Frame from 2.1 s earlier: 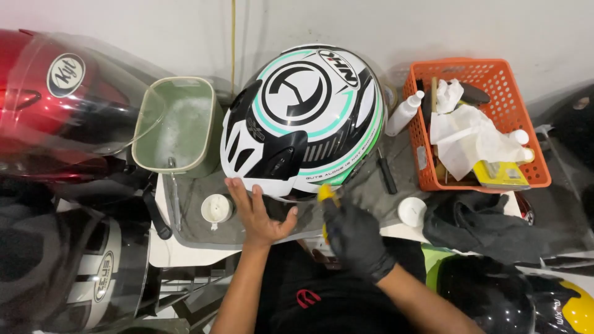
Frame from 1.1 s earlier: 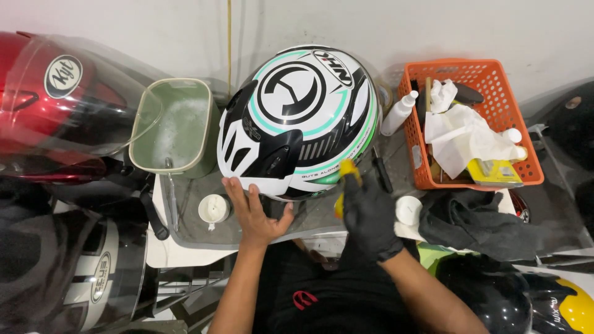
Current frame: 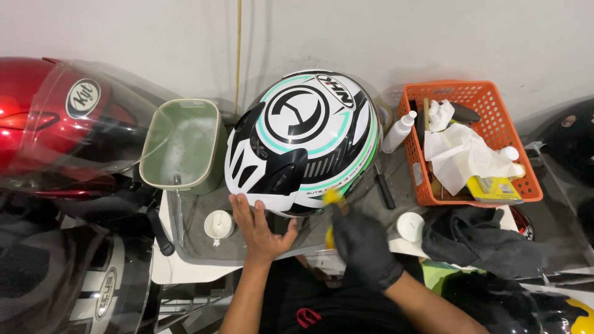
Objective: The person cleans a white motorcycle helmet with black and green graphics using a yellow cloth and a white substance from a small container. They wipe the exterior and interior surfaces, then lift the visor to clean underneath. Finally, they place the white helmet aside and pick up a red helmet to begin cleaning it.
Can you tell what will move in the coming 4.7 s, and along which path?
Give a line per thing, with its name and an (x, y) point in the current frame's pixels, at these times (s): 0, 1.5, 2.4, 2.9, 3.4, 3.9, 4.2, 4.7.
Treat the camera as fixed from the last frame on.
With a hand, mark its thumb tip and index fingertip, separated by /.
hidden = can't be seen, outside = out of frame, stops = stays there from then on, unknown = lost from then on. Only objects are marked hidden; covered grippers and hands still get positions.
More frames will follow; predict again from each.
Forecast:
yellow cloth: (332, 199) (308, 185) (301, 200) (314, 165) (302, 193) (308, 173) (307, 175) (313, 186)
right hand: (335, 230)/(330, 203) (319, 204)/(311, 189) (315, 212)/(315, 204) (329, 190)/(327, 174) (323, 213)/(312, 199) (332, 197)/(311, 175) (335, 199)/(308, 173) (342, 207)/(316, 183)

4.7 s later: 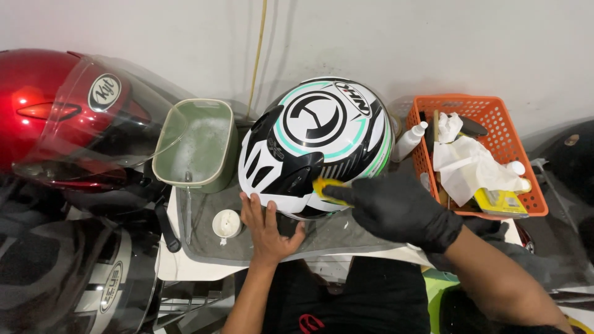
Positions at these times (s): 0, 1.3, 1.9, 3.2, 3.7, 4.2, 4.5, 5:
yellow cloth: (326, 188) (332, 174) (324, 190) (306, 217) (307, 224) (321, 217) (346, 202) (325, 216)
right hand: (354, 210)/(329, 185) (353, 201)/(330, 161) (340, 226)/(320, 197) (326, 234)/(304, 216) (325, 240)/(306, 220) (336, 238)/(321, 212) (344, 227)/(345, 197) (332, 239)/(322, 210)

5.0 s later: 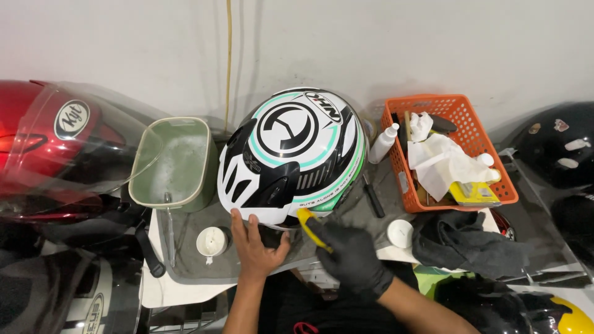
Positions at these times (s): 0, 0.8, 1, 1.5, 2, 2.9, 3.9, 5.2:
yellow cloth: (310, 225) (309, 239) (336, 209) (330, 197) (310, 211) (327, 203) (354, 194) (314, 226)
right hand: (320, 248)/(307, 219) (309, 263)/(308, 229) (332, 225)/(344, 194) (334, 221)/(335, 185) (313, 238)/(308, 203) (323, 227)/(330, 193) (353, 209)/(361, 173) (318, 243)/(313, 223)

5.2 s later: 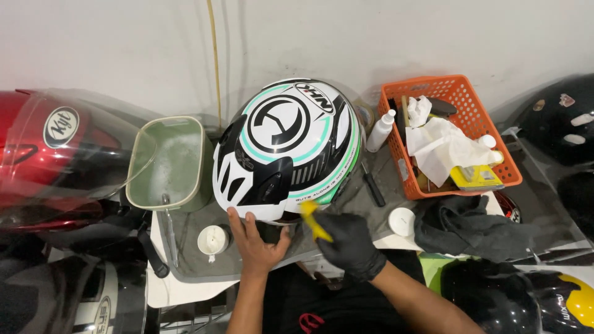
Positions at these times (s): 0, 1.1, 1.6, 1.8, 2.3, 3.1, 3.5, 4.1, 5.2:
yellow cloth: (313, 220) (324, 213) (331, 208) (341, 199) (323, 217) (334, 189) (307, 205) (300, 204) (338, 184)
right hand: (318, 237)/(311, 217) (327, 230)/(323, 209) (330, 228)/(330, 196) (336, 218)/(351, 183) (314, 238)/(328, 207) (325, 211)/(342, 166) (309, 235)/(308, 193) (313, 231)/(297, 194) (342, 205)/(339, 165)

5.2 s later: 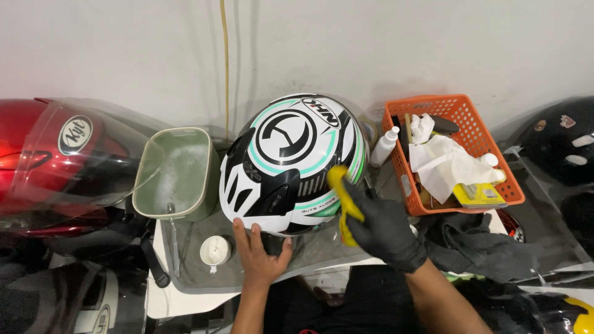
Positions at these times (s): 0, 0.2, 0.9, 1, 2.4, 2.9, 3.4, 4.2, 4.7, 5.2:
yellow cloth: (344, 197) (340, 213) (353, 177) (358, 163) (363, 143) (342, 198) (362, 131) (353, 178) (346, 183) (344, 166)
right hand: (347, 218)/(345, 179) (345, 231)/(340, 190) (362, 196)/(355, 158) (368, 185)/(360, 145) (372, 156)/(362, 123) (351, 216)/(338, 182) (369, 142)/(355, 107) (363, 197)/(352, 162) (356, 203)/(344, 169) (352, 184)/(339, 149)

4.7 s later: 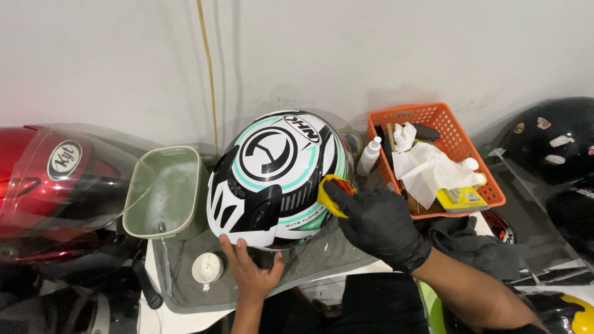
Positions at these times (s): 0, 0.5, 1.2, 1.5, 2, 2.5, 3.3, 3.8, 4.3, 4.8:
yellow cloth: (330, 195) (327, 179) (345, 141) (348, 140) (348, 143) (347, 146) (344, 166) (345, 141) (339, 155) (336, 207)
right hand: (342, 214)/(327, 182) (336, 196)/(321, 163) (337, 135)/(327, 131) (340, 131)/(329, 126) (341, 137)/(329, 129) (347, 144)/(327, 136) (356, 167)/(331, 153) (353, 141)/(330, 131) (350, 158)/(325, 144) (343, 214)/(325, 202)

